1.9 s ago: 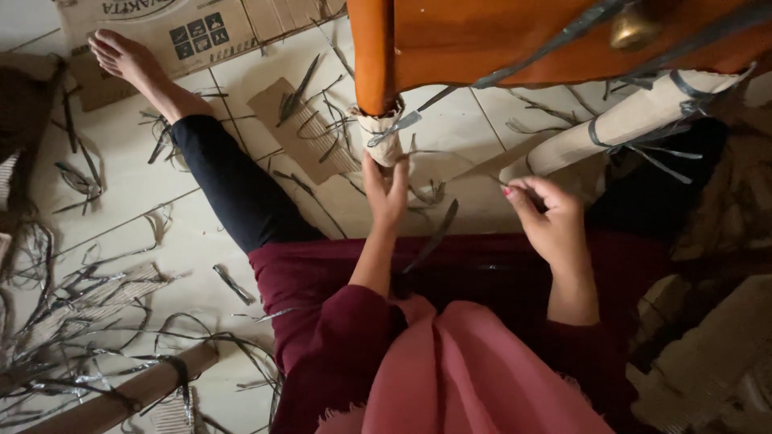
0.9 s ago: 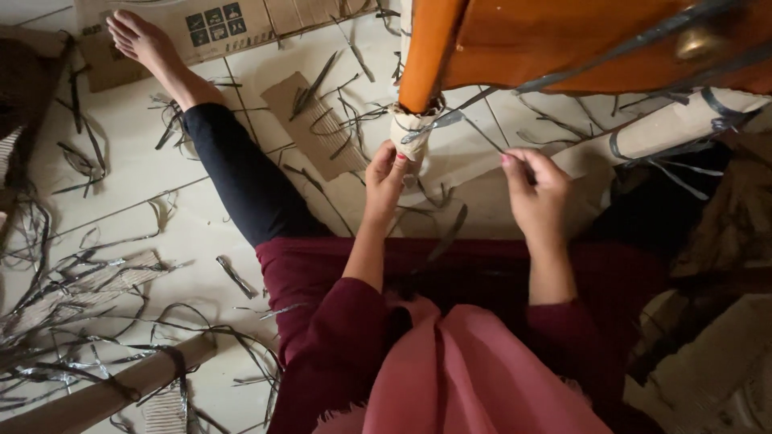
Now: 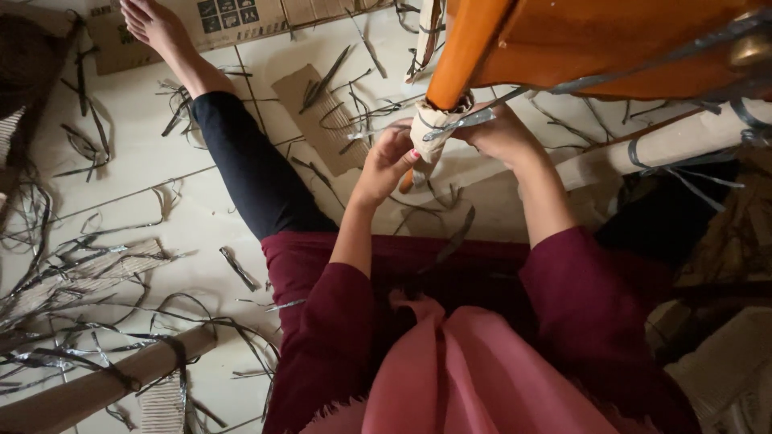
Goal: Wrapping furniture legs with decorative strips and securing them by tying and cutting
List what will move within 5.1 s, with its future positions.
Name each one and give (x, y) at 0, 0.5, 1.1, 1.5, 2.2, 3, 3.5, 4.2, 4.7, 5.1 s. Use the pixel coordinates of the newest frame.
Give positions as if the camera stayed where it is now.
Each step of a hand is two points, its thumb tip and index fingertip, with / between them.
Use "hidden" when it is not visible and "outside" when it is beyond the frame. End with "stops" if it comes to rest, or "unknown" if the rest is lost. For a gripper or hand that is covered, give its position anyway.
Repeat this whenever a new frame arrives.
thin grey plastic strip: (384, 130) (395, 159) (396, 176) (411, 163) (433, 171) (434, 171) (447, 167) (461, 166) (444, 175) (442, 189)
left hand: (422, 152)/(420, 127) (421, 150)/(413, 141) (420, 159)/(413, 157) (412, 168)/(403, 173) (433, 182)/(436, 186) (427, 178)/(431, 173) (443, 168)/(449, 166) (442, 170)/(448, 173) (446, 176)/(451, 168) (442, 170)/(450, 172)
right hand: (444, 125)/(462, 132) (445, 144)/(445, 139) (425, 166)/(438, 145) (423, 157)/(438, 149) (419, 156)/(435, 144) (446, 168)/(441, 164) (454, 172)/(449, 176) (455, 182)/(452, 175) (445, 191)/(441, 182) (451, 161)/(451, 152)

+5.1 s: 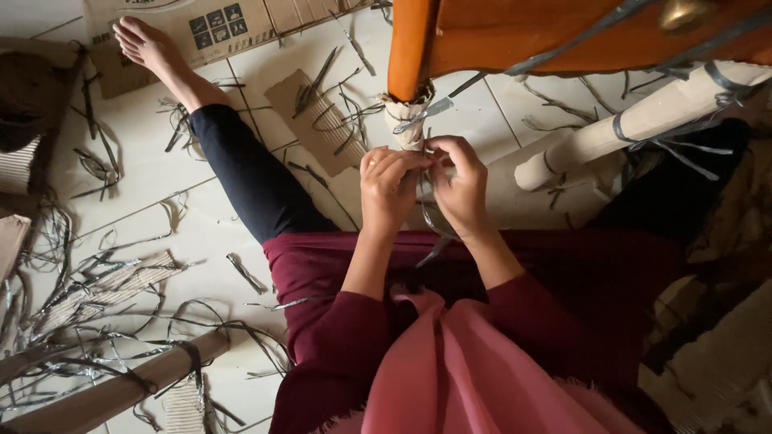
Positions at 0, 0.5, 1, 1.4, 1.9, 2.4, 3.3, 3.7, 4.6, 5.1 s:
thin grey plastic strip: (423, 181) (418, 167) (421, 168) (425, 177) (425, 170) (408, 160) (422, 158) (423, 157) (407, 167) (408, 152)
left hand: (422, 163)/(429, 164) (419, 164)/(427, 166) (424, 162)/(416, 160) (422, 162)/(414, 157) (425, 164)/(415, 158) (420, 165)/(413, 155) (416, 166)/(403, 161) (418, 165)/(407, 163) (361, 177)/(348, 170) (358, 177)/(344, 170)
right hand: (432, 153)/(429, 143) (430, 147)/(420, 153) (434, 171)/(423, 173) (430, 169)/(421, 172) (429, 159)/(427, 161) (427, 155)/(431, 158) (428, 163)/(425, 165) (425, 164)/(423, 167) (428, 158)/(427, 164) (431, 113)/(439, 118)

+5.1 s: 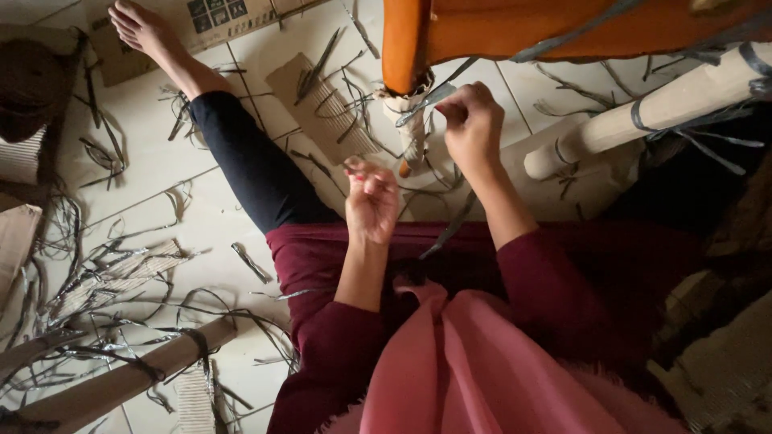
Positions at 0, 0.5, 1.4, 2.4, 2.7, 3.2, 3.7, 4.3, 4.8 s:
thin grey plastic strip: (413, 142) (433, 127) (434, 138) (420, 140) (406, 138) (416, 142) (425, 140) stops
wide grey plastic strip: (451, 229) (451, 229) (451, 229) (451, 229) (451, 229) (451, 229) (451, 229) (451, 229) (462, 214)
left hand: (361, 169)/(347, 162) (420, 144)/(423, 141) (419, 150)/(416, 145) (421, 153)/(414, 147) (422, 155)/(416, 147) (417, 154)/(414, 147) (406, 162)/(412, 161) (403, 198)/(404, 188) (446, 223)/(440, 230)
right hand: (438, 102)/(446, 107) (454, 111)/(457, 117) (433, 141)/(436, 137) (419, 146)/(421, 138) (430, 149)/(425, 140) (429, 139)/(424, 140) (445, 118)/(438, 121) (459, 185)/(459, 167) (476, 201)/(476, 194)

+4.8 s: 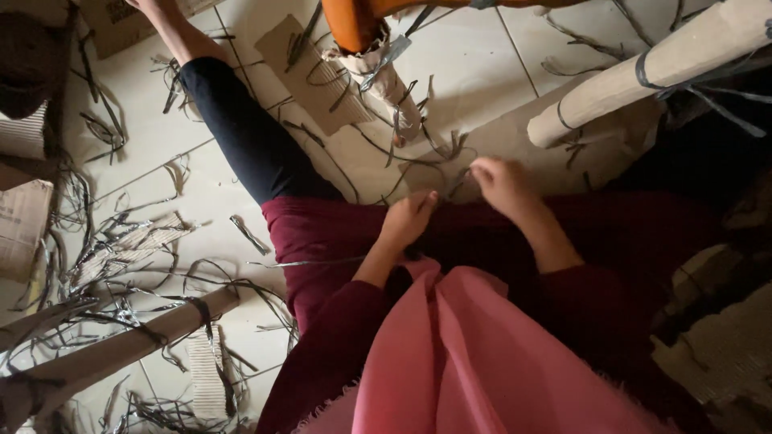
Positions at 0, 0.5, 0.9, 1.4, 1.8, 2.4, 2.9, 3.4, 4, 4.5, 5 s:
wide grey plastic strip: (455, 186) (457, 161) (441, 191) (419, 194) (437, 198) (440, 186) (446, 184) (446, 185) (438, 183) stops
left hand: (438, 195)/(434, 202) (415, 181)/(423, 184) (418, 196)/(415, 183) (426, 193)/(423, 188) (433, 193)/(431, 189) (434, 185)/(432, 177) (435, 184)/(438, 182) (444, 191)/(441, 187) (437, 193)/(434, 186) (433, 191)/(418, 167) (438, 192)/(414, 163)
right hand: (472, 172)/(472, 164) (495, 146)/(496, 150) (505, 145)/(525, 126) (420, 184)/(420, 176) (439, 189)/(438, 180) (440, 196)/(441, 180) (446, 196)/(447, 184) (448, 200)/(447, 190) (441, 205)/(440, 178) (439, 206)/(446, 185) (447, 206)/(447, 189)

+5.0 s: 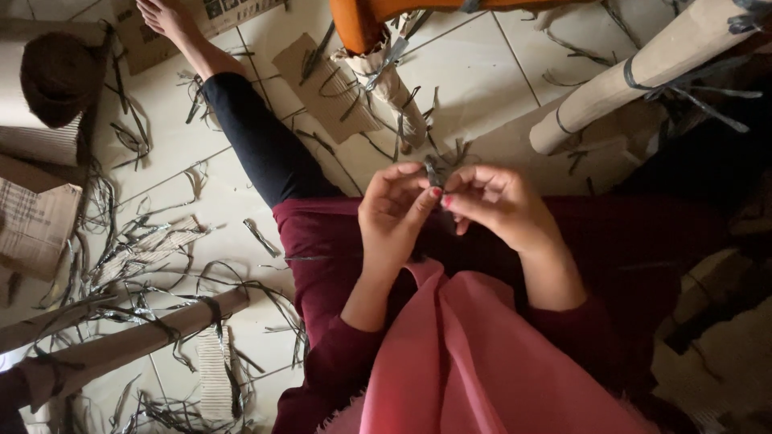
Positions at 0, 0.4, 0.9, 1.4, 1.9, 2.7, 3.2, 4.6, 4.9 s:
wide grey plastic strip: (435, 180) (439, 181) (441, 179) (444, 180) (439, 185) (428, 188) (462, 197) (433, 202) (434, 194)
left hand: (438, 190)/(416, 163) (437, 194)/(408, 158) (434, 193)/(420, 164) (445, 195)/(425, 159) (423, 185)/(414, 165) (341, 175)/(350, 191) (447, 245)/(431, 234) (387, 185)/(442, 193) (449, 253)/(443, 242)
right hand: (448, 204)/(448, 189) (440, 203)/(441, 189) (444, 201)/(451, 188) (448, 203)/(454, 185) (460, 190)/(457, 182) (467, 217)/(473, 208) (494, 157)/(496, 171) (456, 238)/(472, 223) (474, 183)/(479, 184)

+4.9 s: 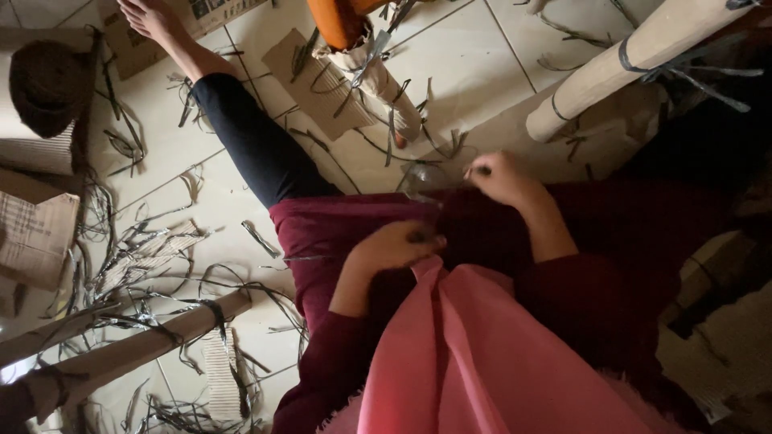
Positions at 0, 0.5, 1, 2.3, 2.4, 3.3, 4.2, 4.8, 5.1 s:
wide grey plastic strip: (428, 187) (520, 154) (461, 151) (438, 159) (436, 157) (415, 80) (404, 159) (414, 151) (418, 153)
left hand: (445, 246)/(439, 235) (444, 267)/(439, 263) (434, 267)/(430, 265) (422, 168)/(425, 169) (405, 164)/(410, 164) (365, 144)/(347, 136) (388, 155)/(389, 149) (399, 153)/(402, 149) (407, 150)/(415, 149)
right hand: (469, 173)/(474, 174) (548, 101)/(538, 136) (486, 147)/(501, 182) (463, 166)/(461, 171) (468, 159)/(470, 157) (447, 77)/(445, 75) (423, 138)/(418, 137) (424, 178)/(428, 182) (412, 167)/(415, 178)

